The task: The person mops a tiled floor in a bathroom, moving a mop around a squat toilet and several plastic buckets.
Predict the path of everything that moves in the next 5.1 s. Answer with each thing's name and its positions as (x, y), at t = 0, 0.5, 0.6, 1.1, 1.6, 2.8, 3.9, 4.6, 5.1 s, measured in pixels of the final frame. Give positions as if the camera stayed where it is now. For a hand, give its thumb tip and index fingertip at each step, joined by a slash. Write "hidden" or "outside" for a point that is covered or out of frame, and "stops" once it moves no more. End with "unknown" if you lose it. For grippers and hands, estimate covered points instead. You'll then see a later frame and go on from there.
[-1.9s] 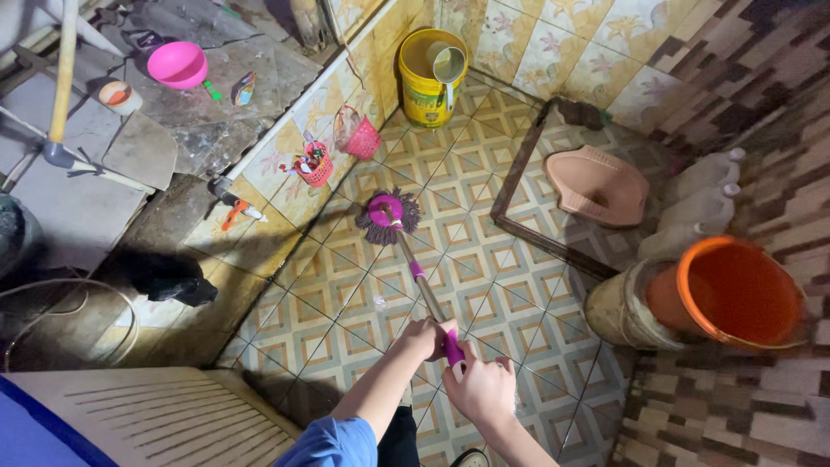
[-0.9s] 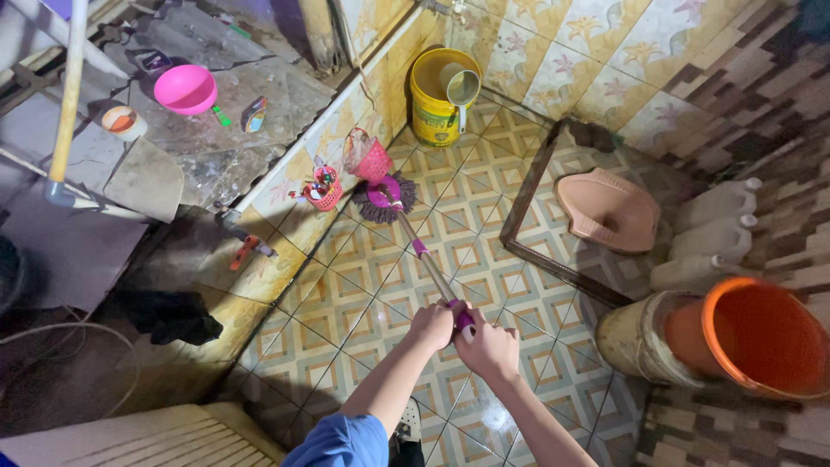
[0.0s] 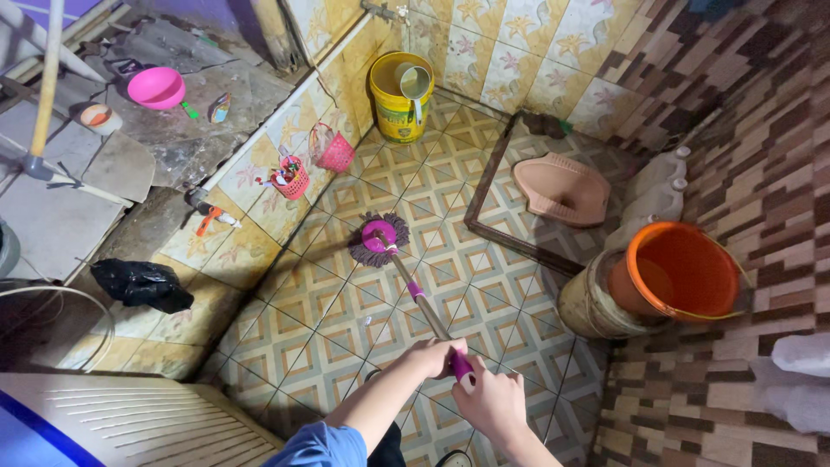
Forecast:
pink spin mop with metal handle: (412, 287) (393, 249) (384, 233) (368, 193) (380, 219) (400, 281) (392, 229) (421, 320) (417, 324)
left hand: (459, 371)/(460, 359) (434, 328)/(435, 318) (421, 310)/(426, 303) (398, 263)/(404, 252) (416, 290)/(418, 282) (427, 365)/(432, 360) (416, 308)/(417, 304) (451, 404)/(447, 402) (445, 401)/(439, 413)
right hand: (459, 385)/(470, 360) (427, 341)/(439, 316) (416, 321)/(426, 295) (388, 264)/(400, 244) (405, 295)/(419, 281) (407, 384)/(424, 349) (394, 322)/(413, 294) (428, 449)/(450, 410) (417, 458)/(440, 415)

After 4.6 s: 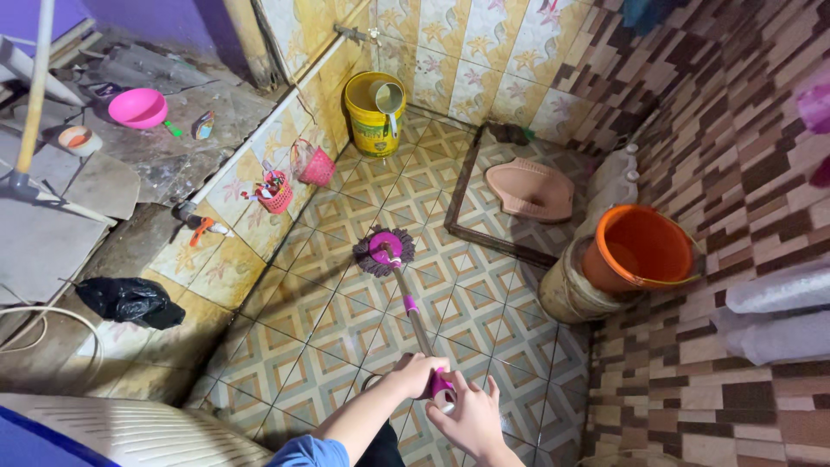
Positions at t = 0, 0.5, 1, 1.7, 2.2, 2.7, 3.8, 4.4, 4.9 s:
pink spin mop with metal handle: (409, 301) (405, 305) (393, 252) (395, 237) (419, 280) (433, 314) (414, 243) (431, 266) (449, 327)
left hand: (443, 377)/(439, 377) (438, 374)/(433, 387) (414, 339)/(416, 329) (418, 313)/(419, 307) (457, 366)/(454, 355) (467, 381)/(462, 390) (434, 334)/(437, 323) (462, 338)/(456, 347) (477, 418)/(473, 414)
right hand: (427, 408)/(443, 374) (418, 419)/(434, 380) (397, 349)/(412, 318) (405, 325)/(417, 297) (450, 383)/(457, 349) (460, 441)/(471, 402) (427, 339)/(436, 307) (449, 372)/(463, 337) (478, 459)/(488, 419)

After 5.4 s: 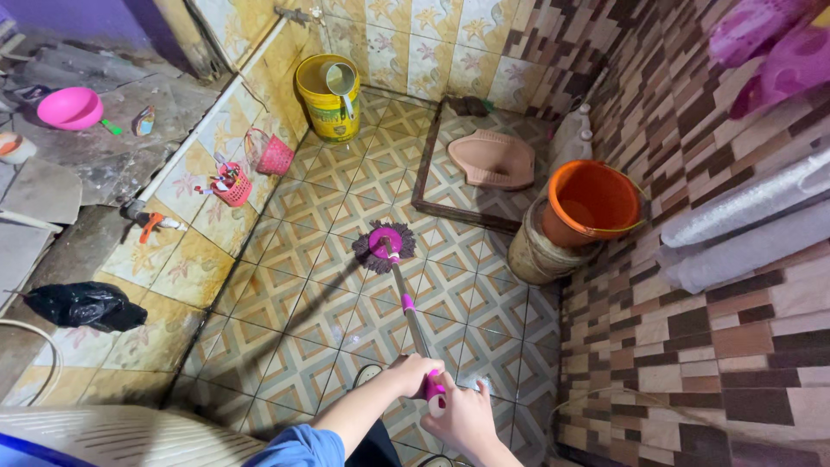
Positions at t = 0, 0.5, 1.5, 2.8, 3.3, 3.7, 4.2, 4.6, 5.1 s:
pink spin mop with metal handle: (406, 300) (394, 252) (403, 241) (410, 321) (406, 271) (415, 265) (442, 321) (449, 354) (445, 309)
left hand: (443, 366)/(441, 379) (429, 318)/(426, 328) (440, 299)/(435, 309) (439, 407)/(443, 398) (436, 354)/(438, 348) (457, 335)/(451, 309) (471, 411)/(480, 400) (472, 450)/(484, 445) (471, 400)/(478, 391)
right hand: (431, 418)/(439, 383) (410, 357)/(420, 326) (422, 326)/(434, 298) (427, 440)/(443, 401) (423, 374)/(436, 342) (440, 360)/(452, 332) (474, 440)/(486, 403) outside/(493, 456) (469, 426)/(484, 388)

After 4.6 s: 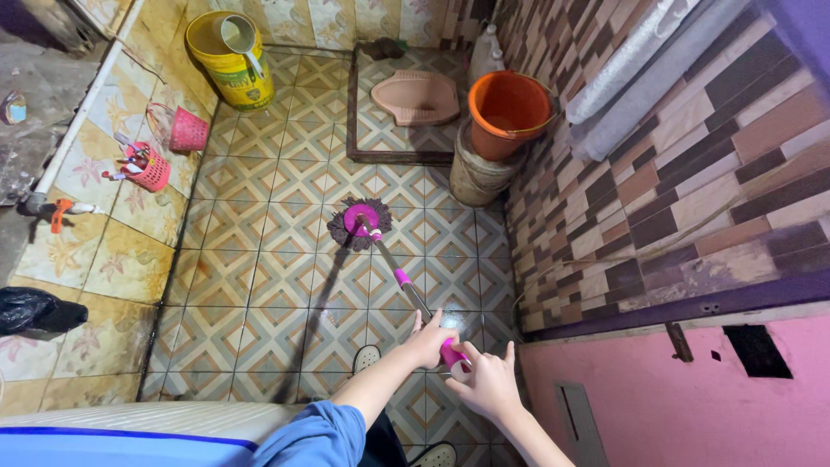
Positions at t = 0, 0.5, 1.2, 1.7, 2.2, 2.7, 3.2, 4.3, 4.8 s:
pink spin mop with metal handle: (401, 276) (388, 237) (363, 195) (381, 216) (417, 265) (419, 296) (407, 258) (397, 215) (429, 251)
left hand: (443, 357)/(452, 349) (432, 314)/(437, 304) (405, 258)/(408, 259) (425, 283)/(428, 283) (456, 346)/(466, 339) (452, 379)/(467, 374) (444, 338)/(454, 335) (438, 284)/(442, 278) (460, 327)/(476, 321)
right hand: (451, 383)/(455, 348) (429, 329)/(436, 294) (391, 269)/(399, 244) (414, 298)/(425, 272) (465, 367)/(470, 338) (464, 410)/(471, 375) (441, 361)/(451, 326) (424, 303)/(435, 274) (472, 343)/(482, 314)

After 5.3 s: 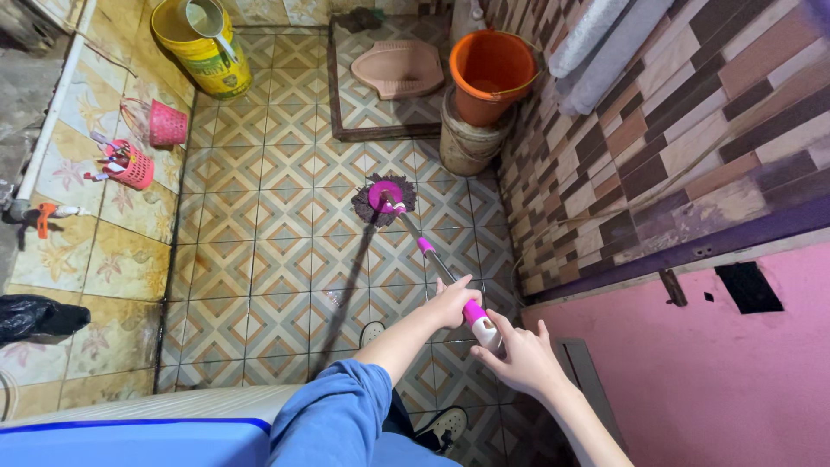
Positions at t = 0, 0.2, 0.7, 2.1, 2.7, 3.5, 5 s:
pink spin mop with metal handle: (424, 244) (421, 242) (408, 201) (428, 209) (442, 234) (413, 178) (450, 253)
left hand: (462, 315)/(476, 309) (458, 316)/(472, 310) (450, 281)/(462, 273) (463, 284)/(479, 277) (478, 313)/(490, 308) (436, 252)/(442, 250) (475, 344)/(487, 338)
right hand: (477, 352)/(489, 312) (473, 342)/(481, 306) (434, 295)/(457, 249) (480, 290)/(496, 311) (491, 330)/(513, 340) (427, 262)/(455, 272) (490, 359)/(506, 373)

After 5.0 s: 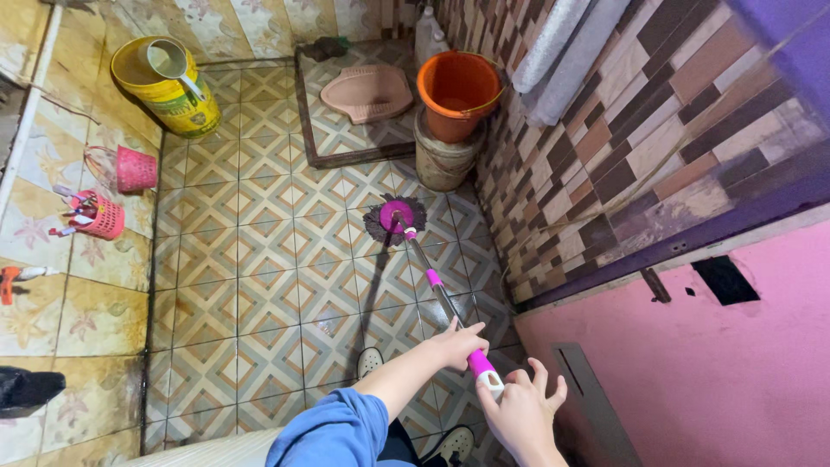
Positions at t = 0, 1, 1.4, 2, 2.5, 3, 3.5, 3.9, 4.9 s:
pink spin mop with metal handle: (433, 278) (402, 207) (393, 189) (424, 226) (452, 271) (445, 257) (422, 208) (420, 201) (513, 272)
left hand: (468, 366)/(480, 359) (430, 281)/(434, 279) (421, 269)/(427, 255) (450, 300)/(460, 293) (478, 346)/(490, 339) (466, 333)/(478, 323) (443, 290)/(453, 269) (442, 285)/(453, 268) (532, 352)/(549, 350)
right hand: (482, 383)/(501, 395) (417, 288)/(443, 294) (404, 264)/(430, 270) (461, 308)/(481, 323) (506, 367)/(525, 375) (486, 356)/(506, 363) (447, 289)/(469, 299) (450, 278)/(465, 295) (573, 378)/(581, 398)

